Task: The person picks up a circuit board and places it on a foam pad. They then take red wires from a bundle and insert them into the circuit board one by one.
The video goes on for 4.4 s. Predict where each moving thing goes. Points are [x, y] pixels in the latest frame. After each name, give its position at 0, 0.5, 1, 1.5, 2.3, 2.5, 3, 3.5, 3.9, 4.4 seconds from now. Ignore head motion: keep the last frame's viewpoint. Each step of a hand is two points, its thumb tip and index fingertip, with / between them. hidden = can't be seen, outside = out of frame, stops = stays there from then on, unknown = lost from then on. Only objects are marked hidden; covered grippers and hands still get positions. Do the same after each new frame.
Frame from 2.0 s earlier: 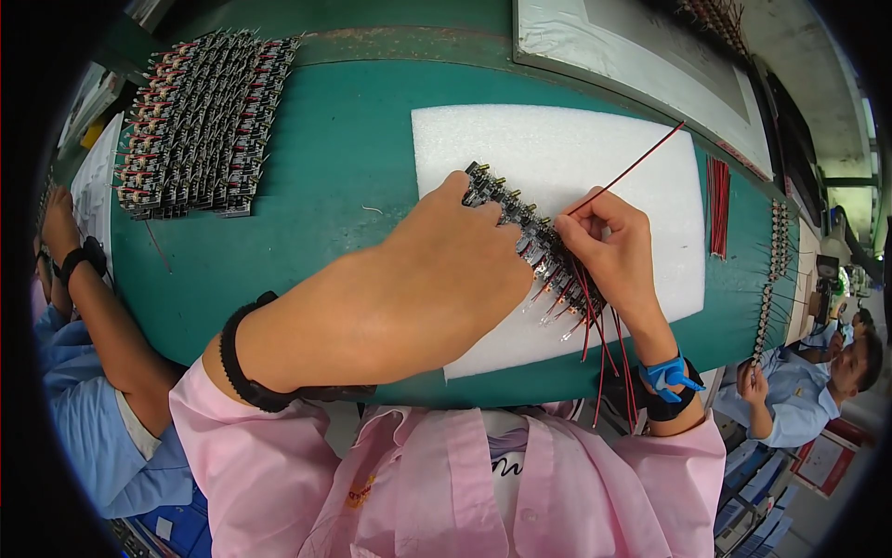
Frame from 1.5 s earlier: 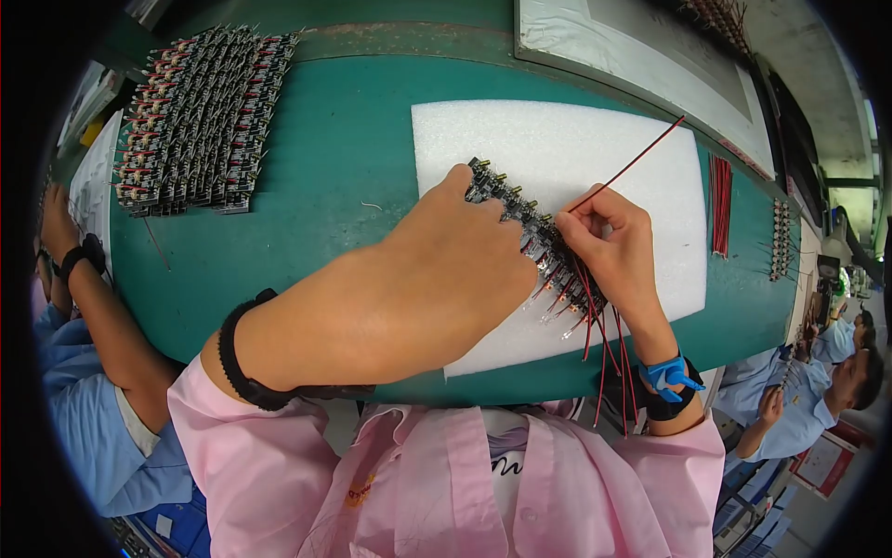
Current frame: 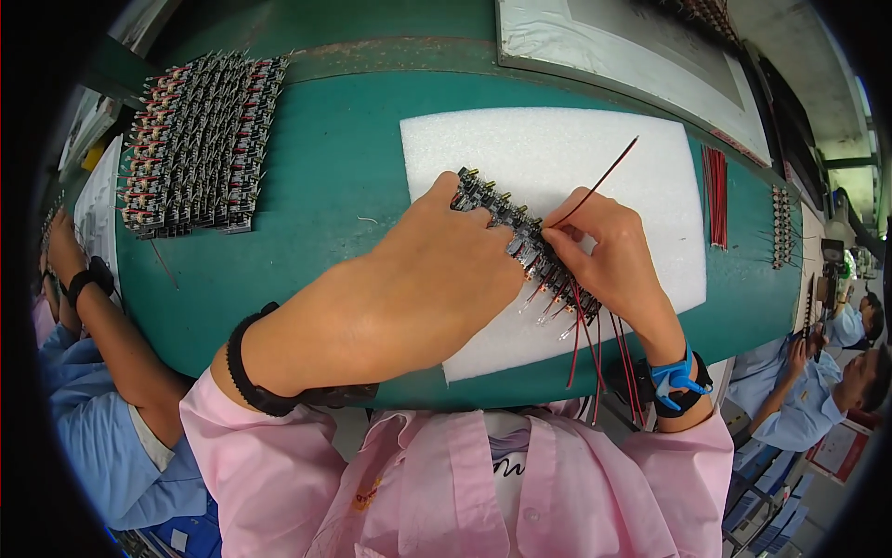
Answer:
bundle of red wires: [716, 197] [716, 197] [716, 197] [710, 192] [721, 192] [743, 185] [719, 186] [830, 394] [150, 442] [227, 202]
single red wire: [596, 184] hidden hidden hidden [528, 280] stops
left hand: [456, 302]/[486, 270] [447, 246]/[486, 218] [658, 527]/[552, 495] outside [459, 411]/[446, 401] [447, 407]/[438, 394] [462, 398]/[453, 385] [671, 440]/[704, 288] unknown
right hand: [557, 232]/[555, 222] [575, 237]/[558, 228] [732, 209]/[743, 220] [692, 178]/[713, 188] [718, 199]/[720, 191] [730, 195]/[732, 191] [716, 199]/[721, 194] [715, 338]/[698, 304] [640, 323]/[599, 248] [673, 174]/[671, 170]

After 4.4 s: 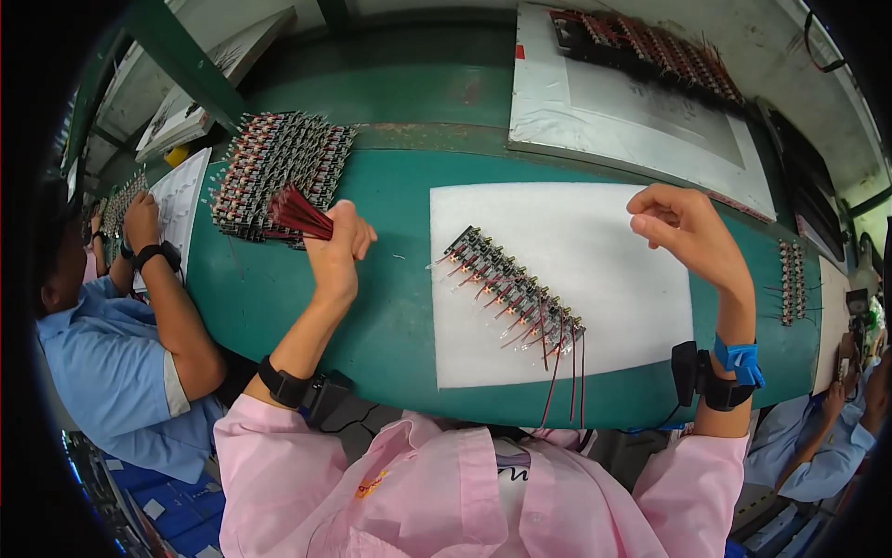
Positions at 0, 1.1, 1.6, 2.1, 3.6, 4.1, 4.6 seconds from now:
bundle of red wires: [307, 219] [438, 113] [434, 110] [455, 112] [470, 150] [432, 158] [441, 165]
single red wire: hidden [482, 94] [479, 95] [552, 88] [554, 201] [564, 204] [568, 204]
left hand: [366, 207]/[362, 248] [489, 123]/[519, 137] [494, 124]/[522, 138] [520, 154]/[518, 171] [525, 196]/[511, 199] [535, 195]/[520, 193] [533, 194]/[518, 192]
right hand: [635, 227]/[640, 226] [506, 166]/[513, 179] [512, 163]/[514, 175] [542, 140]/[544, 150] [533, 265]/[539, 267] [538, 262]/[547, 268] [539, 262]/[547, 268]

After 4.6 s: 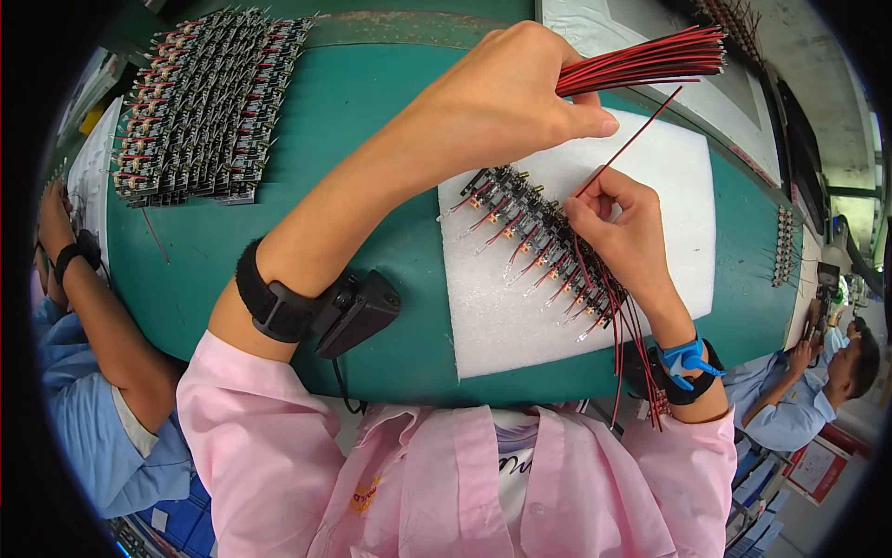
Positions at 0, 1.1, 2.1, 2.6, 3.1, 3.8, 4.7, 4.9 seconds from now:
bundle of red wires: [620, 70] [638, 72] [641, 76] [625, 49] [532, 8] [535, 61] [565, 67] [567, 67]
single red wire: [629, 142] [620, 150] [619, 150] [611, 144] [540, 234] [501, 267] stops
left hand: [602, 125]/[570, 116] [613, 108]/[578, 114] [617, 136]/[583, 118] [623, 107]/[580, 111] [597, 26]/[592, 64] [585, 64]/[602, 93] [601, 117]/[583, 132] [596, 120]/[581, 132]
right hand: [572, 206]/[582, 213] [577, 203]/[581, 210] [582, 209]/[585, 208] [576, 208]/[577, 203] [575, 218]/[573, 209] [567, 132]/[570, 148] [609, 101]/[607, 116] [609, 102]/[608, 118]

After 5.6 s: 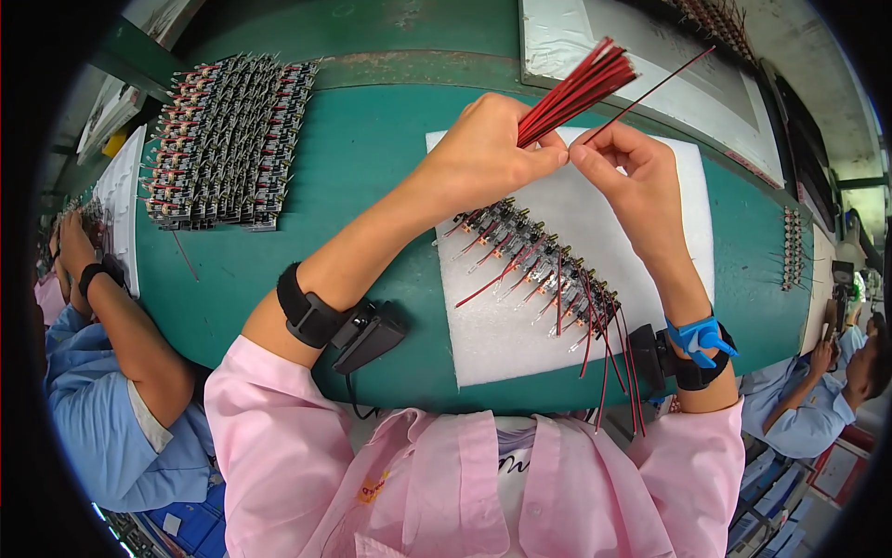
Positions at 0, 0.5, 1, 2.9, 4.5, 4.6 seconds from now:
bundle of red wires: [557, 106] [568, 108] [502, 67] [490, 47] [539, 96] [537, 99]
single red wire: [644, 96] [642, 111] [589, 142] [586, 151] [663, 166] [677, 171]
left hand: [561, 159]/[543, 165] [555, 161]/[532, 165] [547, 96]/[506, 128] [532, 73]/[484, 122] [496, 109]/[534, 85] [495, 107]/[533, 82]
right hand: [573, 148]/[577, 156] [570, 159]/[571, 165] [548, 214]/[552, 216] [544, 213]/[555, 219] [672, 233]/[686, 241] [679, 232]/[690, 239]

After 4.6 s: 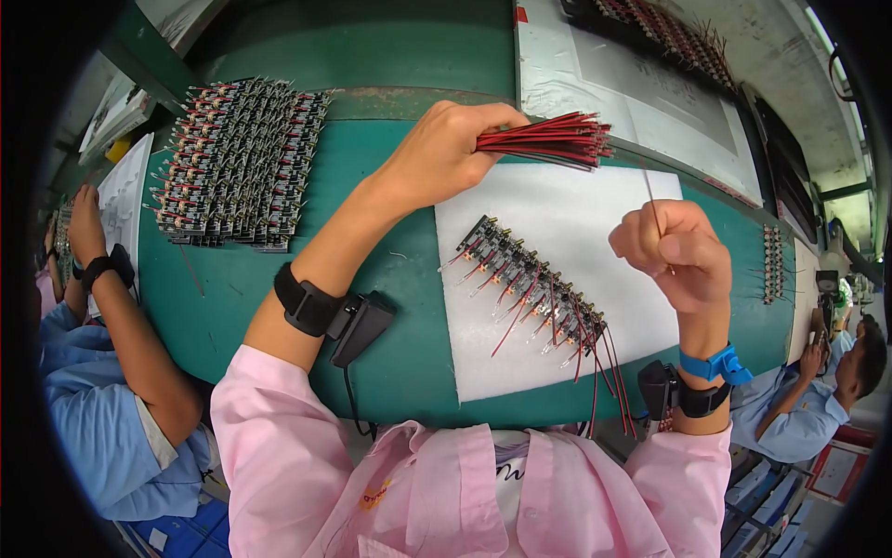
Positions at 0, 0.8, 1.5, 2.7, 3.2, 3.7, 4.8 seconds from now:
bundle of red wires: [530, 139] [535, 120] [560, 155] [572, 188] [565, 177] [559, 174] [548, 137]
single red wire: [652, 202] [650, 180] [648, 162] [624, 159] [587, 144] [581, 171] [578, 193]
left hand: [492, 147]/[526, 124] [558, 160]/[555, 170] [571, 207]/[559, 213] [542, 216]/[531, 212] [533, 213]/[521, 210] [531, 219]/[511, 212] [542, 188]/[511, 183]
right hand: [654, 255]/[664, 261] [607, 161]/[587, 163] [583, 183]/[581, 193] [556, 210]/[551, 197] [547, 212]/[546, 204] [544, 220]/[546, 218] [537, 245]/[541, 246]

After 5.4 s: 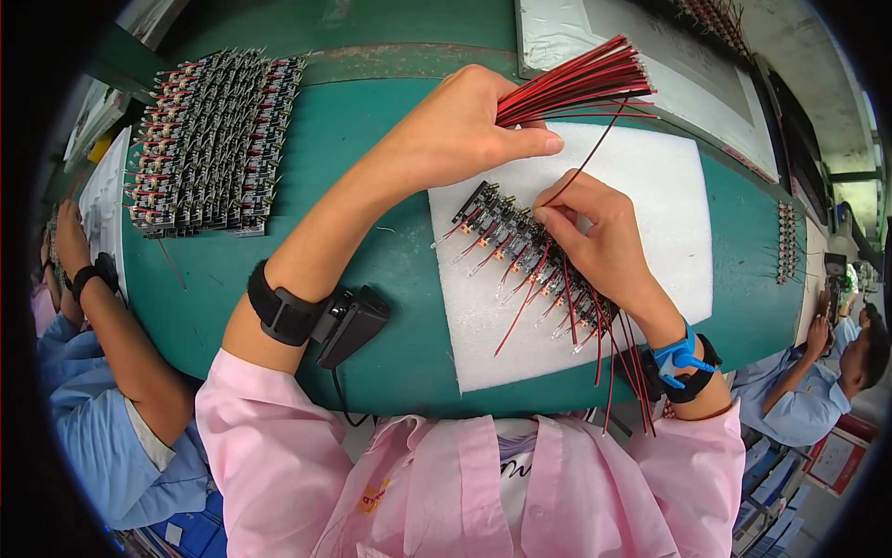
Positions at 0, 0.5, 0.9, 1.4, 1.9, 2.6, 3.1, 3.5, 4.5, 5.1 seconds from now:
bundle of red wires: [557, 89] [553, 88] [462, 13] [457, 339] [337, 304] [464, 68] [482, 68] [479, 67] [521, 87] [518, 78]
single red wire: [590, 156] [588, 155] [583, 155] [585, 151] [569, 184] [535, 297] stops
single red wire: hidden hidden hidden hidden hidden hidden hidden [520, 84] [597, 50] [621, 58]
left hand: [553, 147]/[521, 141] [553, 148]/[525, 141] [525, 84]/[484, 123] [426, 304]/[422, 291] [387, 246]/[361, 264] [491, 55]/[522, 79] [521, 68]/[543, 90] [517, 69]/[535, 94] [549, 121]/[540, 143] [548, 130]/[539, 146]
right hand: [545, 214]/[546, 209] [546, 214]/[545, 210] [542, 213]/[544, 208] [538, 215]/[541, 211] [541, 224]/[542, 218] [551, 160]/[551, 160] [533, 125]/[539, 144] [544, 123]/[555, 142] [564, 111]/[559, 124] [560, 112]/[558, 126]

